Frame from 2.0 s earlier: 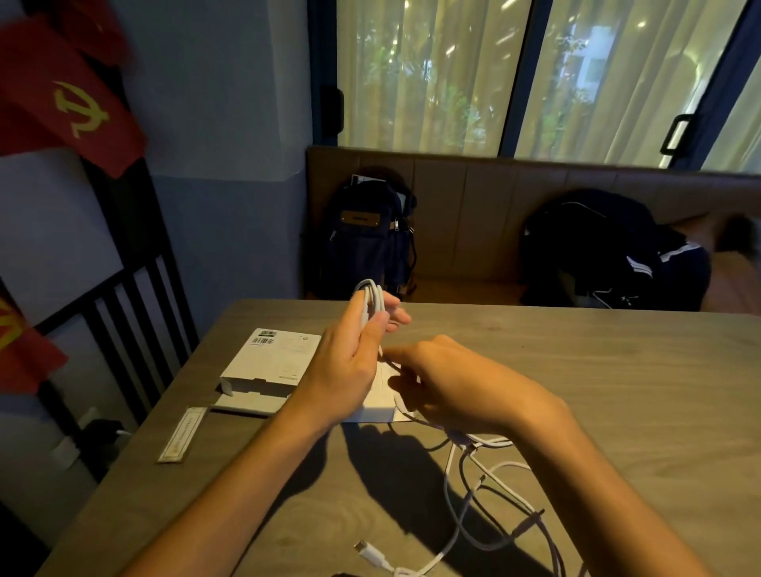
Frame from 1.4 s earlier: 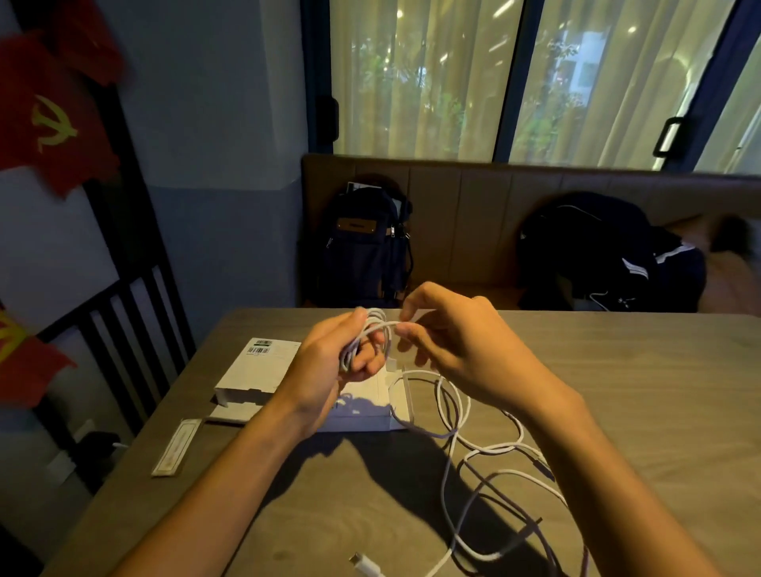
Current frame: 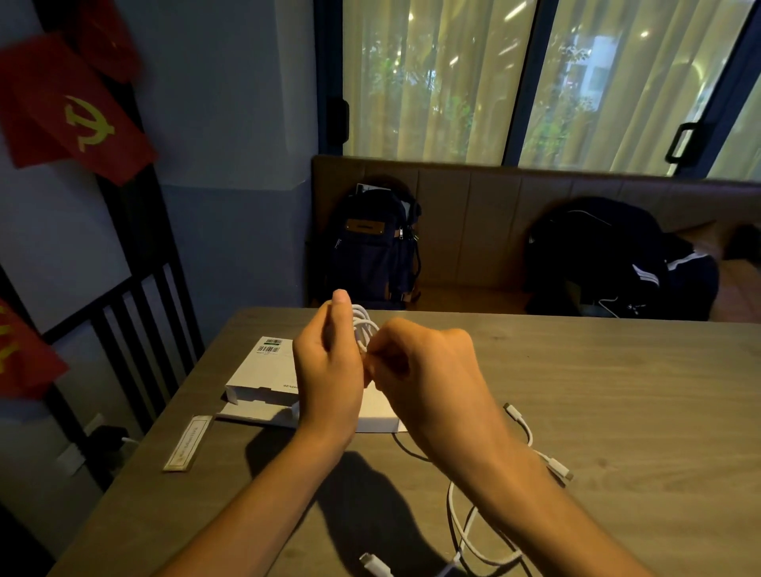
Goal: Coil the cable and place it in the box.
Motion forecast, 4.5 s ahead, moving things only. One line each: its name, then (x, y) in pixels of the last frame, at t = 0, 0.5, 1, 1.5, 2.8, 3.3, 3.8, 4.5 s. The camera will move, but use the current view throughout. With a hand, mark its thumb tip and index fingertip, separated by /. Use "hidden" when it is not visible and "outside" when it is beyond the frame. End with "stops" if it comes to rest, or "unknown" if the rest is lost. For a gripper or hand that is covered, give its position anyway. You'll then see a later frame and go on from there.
white charging cable: (364, 327) (374, 328) (402, 325) (396, 316) (397, 358) (410, 342) (398, 365) (411, 366)
left hand: (338, 296)/(366, 323) (347, 301)/(381, 312) (381, 305)/(406, 308) (389, 312)/(394, 286) (397, 320)/(405, 312) (402, 343)/(408, 300) (393, 365)/(397, 330) (398, 436)/(372, 360)
right hand: (365, 352)/(367, 353) (373, 337)/(383, 309) (398, 316)/(400, 306) (402, 316)/(405, 309) (405, 334)/(407, 330) (411, 321)/(418, 314) (413, 343)/(397, 332) (426, 345)/(416, 331)

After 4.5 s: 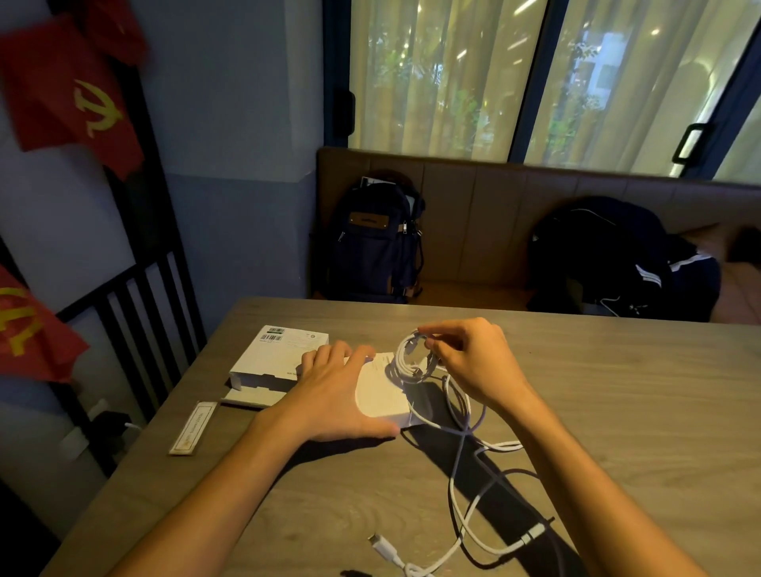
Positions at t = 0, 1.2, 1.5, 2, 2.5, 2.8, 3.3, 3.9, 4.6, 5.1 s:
white charging cable: (415, 358) (422, 303) (424, 312) (436, 308) hidden hidden hidden hidden hidden hidden
white cardboard box: (372, 390) (395, 321) (398, 320) (399, 333) (408, 345) (402, 343) (374, 327) (385, 344) stops
left hand: (401, 426)/(376, 352) (405, 380)/(394, 270) (408, 381)/(395, 263) (435, 396)/(423, 267) (443, 400)/(418, 280) (431, 389)/(388, 278) (415, 361)/(350, 271) (413, 372)/(367, 298) (428, 387)/(394, 305) (425, 385)/(393, 297)
right hand: (430, 338)/(420, 324) (440, 304)/(425, 281) (434, 309)/(427, 289) (433, 295)/(437, 272) (426, 333)/(409, 286) (406, 320)/(402, 288) (391, 331)/(389, 318) (393, 342)/(388, 290) (409, 323)/(417, 332) (392, 321)/(387, 303)

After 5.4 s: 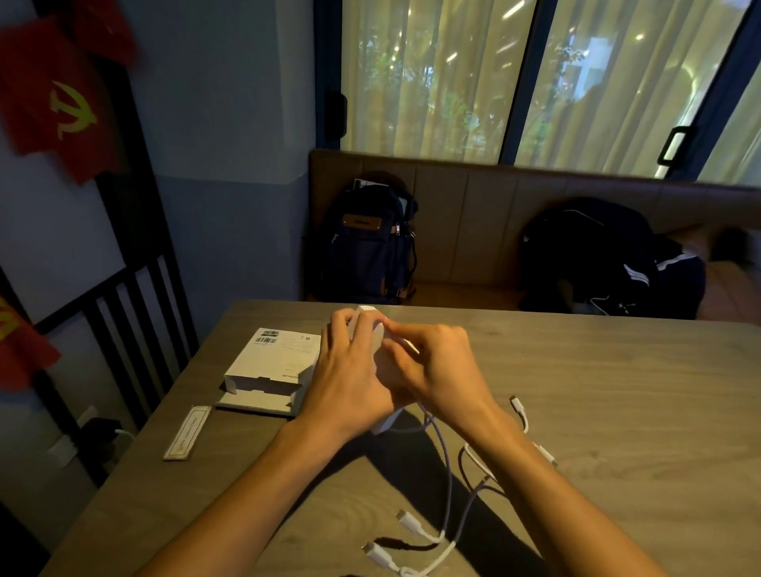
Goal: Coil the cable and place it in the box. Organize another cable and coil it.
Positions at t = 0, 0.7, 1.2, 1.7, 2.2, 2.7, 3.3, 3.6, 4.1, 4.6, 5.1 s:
white charging cable: (436, 438) (436, 438) (436, 438) (424, 426) (435, 437) (454, 508) outside hidden hidden (364, 460) (405, 474)
white cardboard box: (380, 357) (403, 312) (386, 340) (322, 375) stops
left hand: (408, 382)/(386, 318) (393, 371)/(388, 335) (419, 400)/(422, 364) (402, 393)/(401, 360) (426, 404)/(424, 369) (457, 434)/(451, 440) (490, 416)/(475, 446) (454, 348)/(442, 410) (404, 284)/(436, 306) (431, 321)/(435, 377) (455, 346)/(472, 376)
right hand: (389, 340)/(380, 322) (451, 313)/(447, 318) (423, 341)/(430, 340) (397, 356)/(400, 365) (455, 391)/(449, 362) (480, 481)/(460, 463) (456, 465)/(443, 451) (449, 369)/(448, 366) (388, 396)/(393, 397) (461, 320)/(475, 333) (454, 399)/(440, 391)

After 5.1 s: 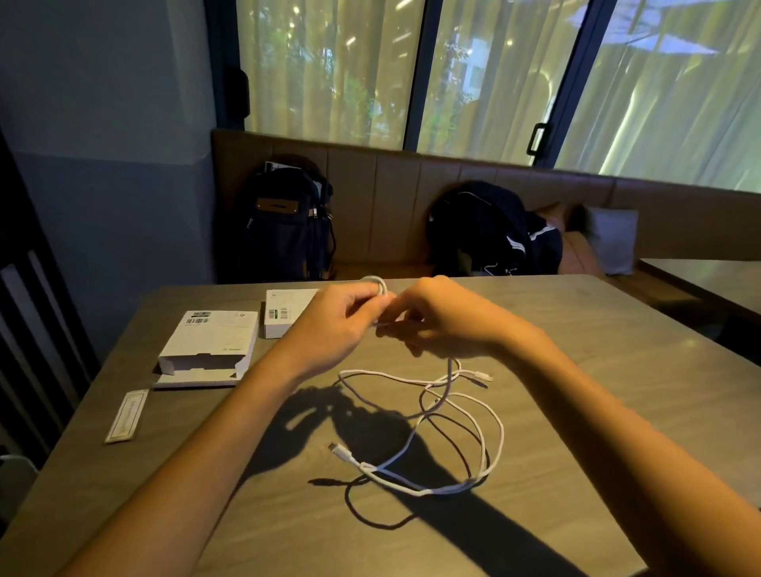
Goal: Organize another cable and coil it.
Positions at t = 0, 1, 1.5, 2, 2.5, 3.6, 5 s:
white charging cable: (380, 297) (369, 301) (374, 303) (375, 293) (370, 298) (365, 306) (390, 328)
left hand: (385, 292)/(399, 315) (371, 282)/(394, 306) (364, 266)/(382, 294) (374, 275)/(394, 280) (356, 266)/(383, 277) (352, 280)/(377, 307) (350, 271)/(382, 305)
right hand: (387, 335)/(375, 332) (385, 313)/(382, 310) (390, 278)/(397, 278) (386, 369)/(374, 357) (397, 290)/(396, 318) (373, 310)/(380, 311) (379, 314)/(376, 310)

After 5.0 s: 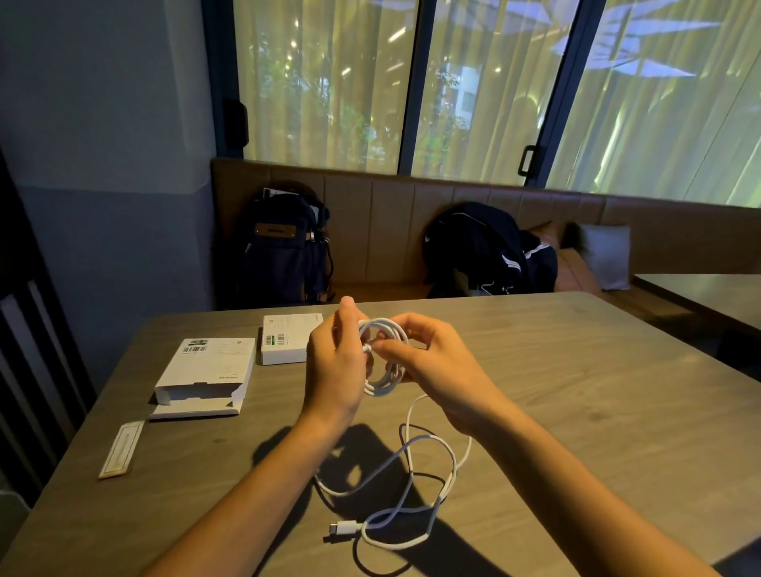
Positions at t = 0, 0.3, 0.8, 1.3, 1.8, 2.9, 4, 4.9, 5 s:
white charging cable: (383, 356) (373, 357) (394, 372) (383, 365) (409, 358) (394, 358) (417, 350) (421, 354) (406, 348)
left hand: (344, 299)/(376, 332) (343, 291)/(356, 330) (379, 308)/(381, 347) (386, 306)/(394, 329) (411, 343)/(415, 320) (379, 332)/(394, 323) (400, 336)/(403, 317) (409, 339)/(420, 320) (394, 334)/(405, 317)
right hand: (374, 341)/(371, 337) (389, 335)/(366, 344) (389, 351)/(387, 345) (393, 332)/(388, 329) (424, 318)/(411, 315) (403, 354)/(409, 358) (404, 334)/(412, 327) (427, 325)/(426, 323) (418, 330)/(414, 325)

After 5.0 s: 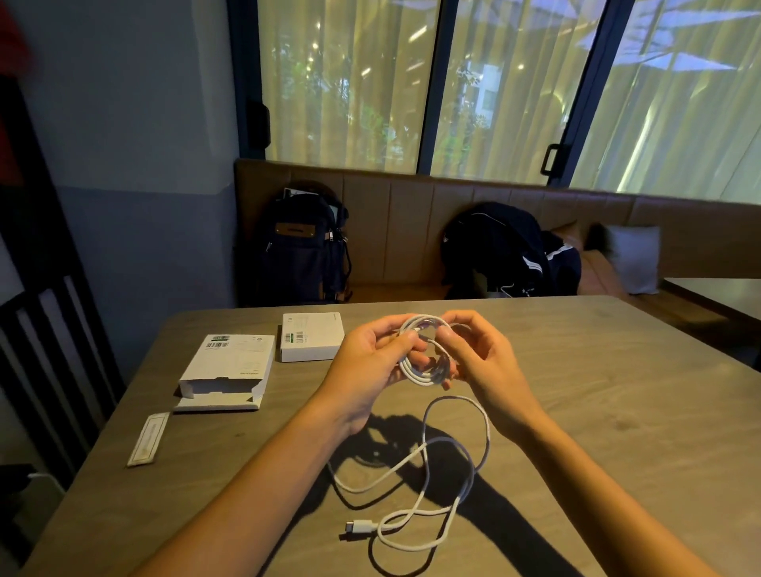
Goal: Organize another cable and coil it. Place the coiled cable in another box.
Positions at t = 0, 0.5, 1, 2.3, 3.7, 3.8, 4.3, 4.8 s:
white charging cable: (424, 350) (360, 359) (296, 376) (300, 384) (297, 408) (298, 409) (302, 392) (307, 387)
white cardboard box: (227, 369) (227, 369) (232, 370) (259, 376) (267, 376) stops
left hand: (413, 335)/(424, 318) (354, 332)/(373, 329) (208, 393)/(216, 359) (264, 401)/(250, 366) (280, 400)/(258, 371) (283, 398)/(258, 371) (287, 400)/(258, 371) (290, 401)/(259, 368)
right hand: (437, 332)/(433, 327) (366, 354)/(360, 333) (305, 367)/(305, 352) (303, 393)/(306, 357) (298, 402)/(315, 384) (301, 402)/(316, 388) (315, 381)/(313, 378) (316, 390)/(312, 389)

